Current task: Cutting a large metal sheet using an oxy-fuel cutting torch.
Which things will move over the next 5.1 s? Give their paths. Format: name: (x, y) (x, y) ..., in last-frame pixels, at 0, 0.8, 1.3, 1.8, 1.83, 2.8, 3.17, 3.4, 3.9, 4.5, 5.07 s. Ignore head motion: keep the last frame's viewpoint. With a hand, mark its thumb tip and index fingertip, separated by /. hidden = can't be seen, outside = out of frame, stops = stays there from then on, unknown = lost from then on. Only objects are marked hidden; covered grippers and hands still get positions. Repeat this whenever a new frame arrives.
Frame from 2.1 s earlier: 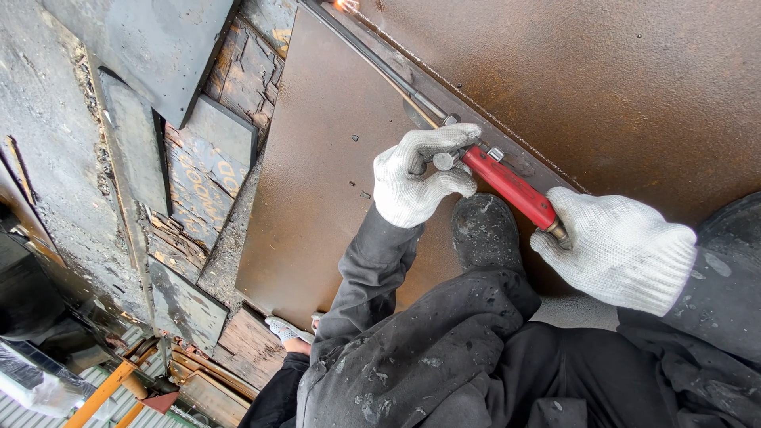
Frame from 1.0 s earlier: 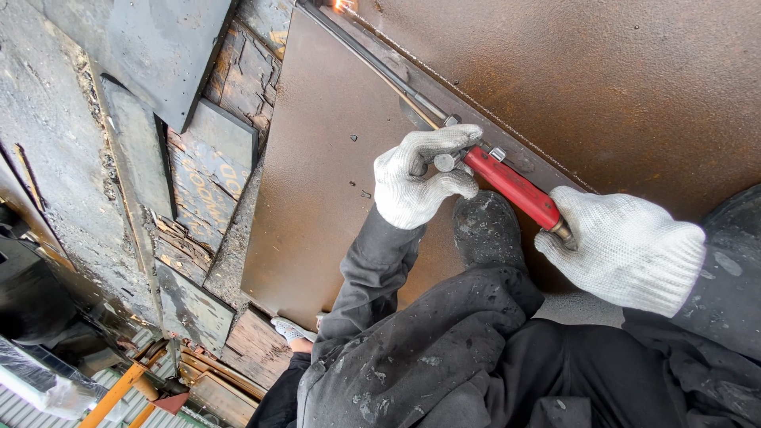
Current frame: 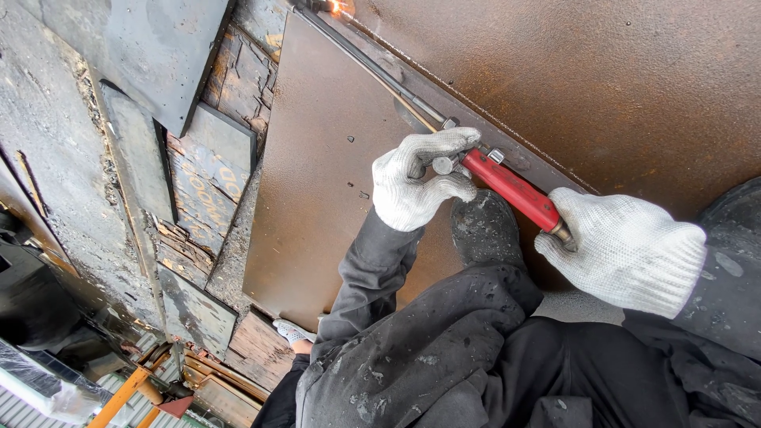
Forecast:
left hand: (473, 183)/(454, 144) (476, 184)/(458, 145) (475, 184)/(458, 146) (477, 186)/(460, 145) (477, 186)/(461, 145) (481, 194)/(461, 148) (481, 193)/(462, 149) (482, 193)/(465, 150) (483, 196)/(467, 150) stops
right hand: (536, 246)/(559, 221) (539, 247)/(561, 222) (540, 248)/(562, 223) (540, 250)/(561, 224) (540, 249)/(560, 223) (544, 250)/(568, 228) (545, 251)/(570, 229) (546, 252)/(571, 230) (548, 253)/(575, 235) stops

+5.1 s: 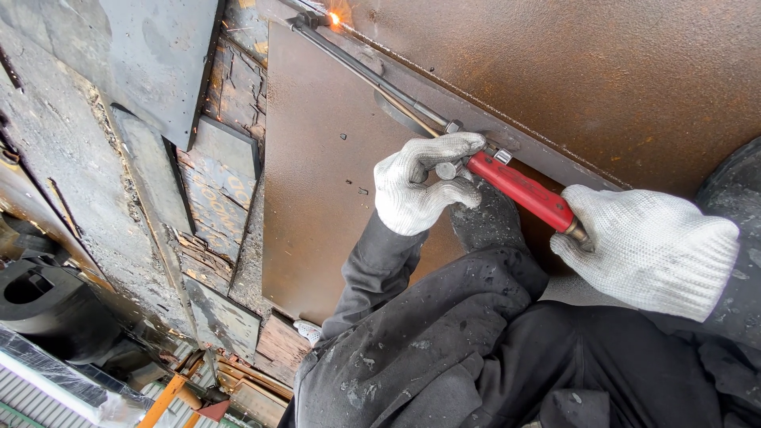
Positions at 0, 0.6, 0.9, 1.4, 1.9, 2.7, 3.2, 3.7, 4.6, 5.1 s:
left hand: (480, 194)/(461, 148) (481, 195)/(460, 149) (483, 199)/(461, 151) (483, 199)/(462, 152) (482, 200)/(459, 154) (485, 200)/(463, 154) (486, 204)/(467, 154) stops

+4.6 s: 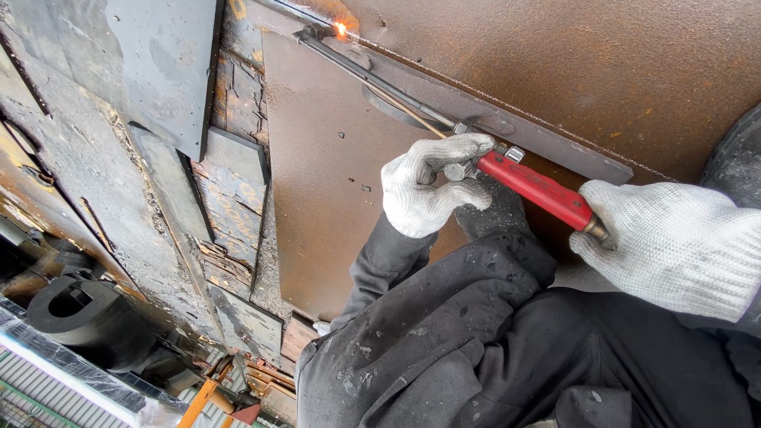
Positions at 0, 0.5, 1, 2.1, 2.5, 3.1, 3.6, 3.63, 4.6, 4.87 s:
oxy-fuel cutting torch with red handle: (489, 162) (490, 161) (491, 161) (492, 166) (534, 175) (542, 206) (486, 159) (485, 158) (482, 134) (481, 134)
left hand: (492, 198)/(468, 151) (493, 200)/(470, 149) (494, 199)/(470, 148) (492, 205)/(470, 157) (507, 207)/(510, 175) (518, 254)/(521, 222) (485, 181)/(483, 147) (485, 179)/(483, 143) (475, 153)/(475, 112) (473, 151)/(473, 109)
right hand: (574, 247)/(598, 224) (573, 245)/(591, 222) (574, 244)/(593, 222) (570, 250)/(595, 229) (587, 257)/(613, 228) (580, 273)/(615, 241) (555, 233)/(582, 204) (556, 231)/(584, 201) (556, 215)/(595, 180) (556, 218)/(593, 187)

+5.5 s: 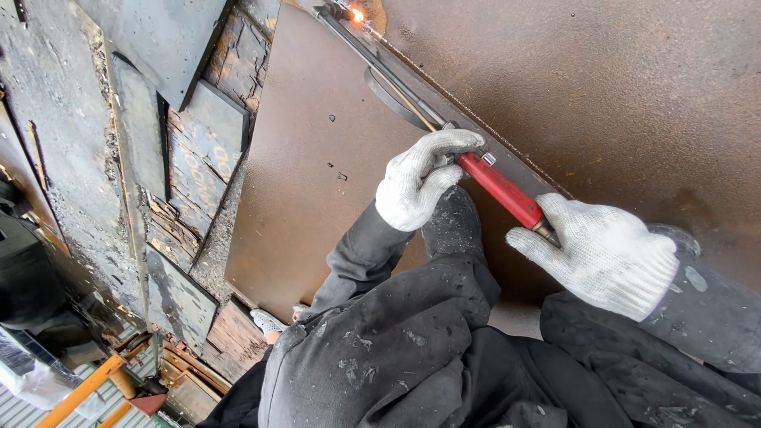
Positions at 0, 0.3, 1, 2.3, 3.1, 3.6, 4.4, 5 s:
left hand: (461, 172)/(468, 140) (460, 174)/(464, 147) (468, 185)/(461, 151) (470, 188)/(462, 155) (467, 186)/(475, 153) (460, 186)/(470, 158) (466, 189)/(463, 157) (465, 184)/(459, 156)
right hand: (509, 238)/(543, 227) (508, 238)/(541, 227) (509, 243)/(543, 230) (514, 247)/(549, 235) (523, 250)/(559, 241) (514, 247)/(550, 236) (516, 249)/(549, 236) (523, 251)/(555, 242)

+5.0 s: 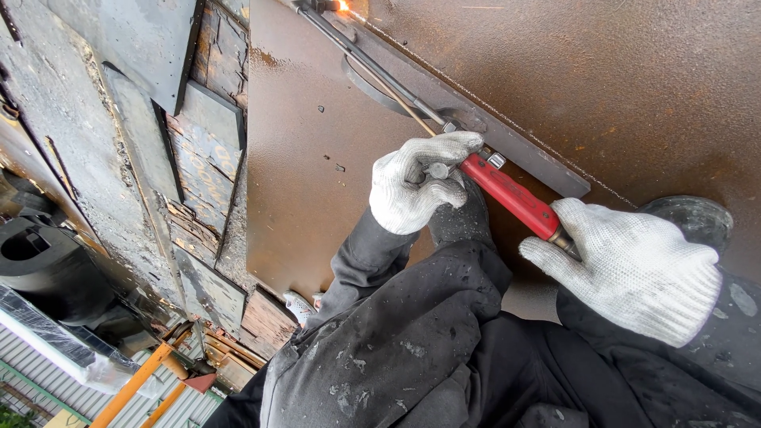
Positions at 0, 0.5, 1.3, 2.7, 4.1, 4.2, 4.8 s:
oxy-fuel cutting torch with red handle: (472, 164) (473, 166) (478, 169) (484, 173) (487, 178) stops
left hand: (463, 183)/(455, 153) (462, 198)/(458, 154) (470, 204)/(461, 158) (475, 213)/(468, 163) (475, 209)/(473, 167) (475, 211)/(473, 167) (475, 220)/(476, 169)
right hand: (528, 249)/(563, 237) (531, 251)/(562, 239) (533, 254)/(569, 242) (541, 257)/(572, 244) (545, 265)/(577, 257) stops

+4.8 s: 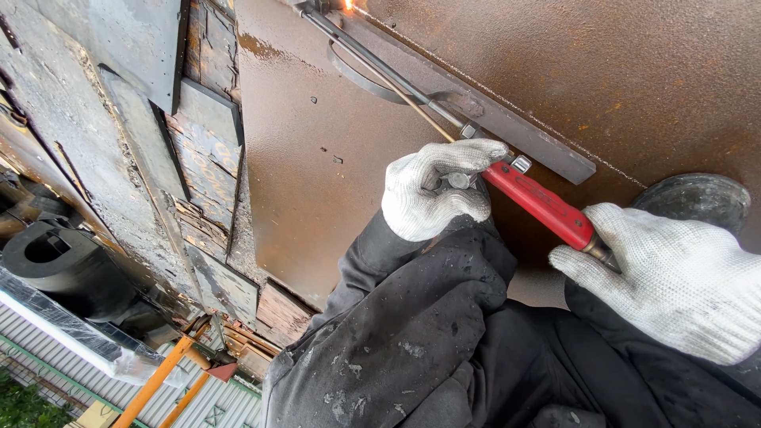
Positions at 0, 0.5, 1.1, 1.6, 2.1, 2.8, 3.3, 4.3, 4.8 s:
oxy-fuel cutting torch with red handle: (496, 172) (495, 173) (497, 174) (497, 174) (500, 175) (502, 177) (504, 178) (509, 179) (510, 181)
left hand: (479, 215)/(478, 161) (476, 218)/(478, 162) (481, 217)/(480, 163) (478, 222)/(479, 165) (483, 220)/(484, 165) (486, 224)/(487, 169) (488, 222)/(488, 168) (495, 225)/(492, 174) (498, 227)/(495, 172)
right hand: (558, 261)/(596, 251) (558, 262)/(598, 249) (559, 262)/(603, 257) (558, 262)/(602, 256) (559, 263)/(605, 258) (560, 268)/(604, 262) (559, 267)/(605, 264) (562, 271)/(604, 267) (562, 271)/(598, 261)

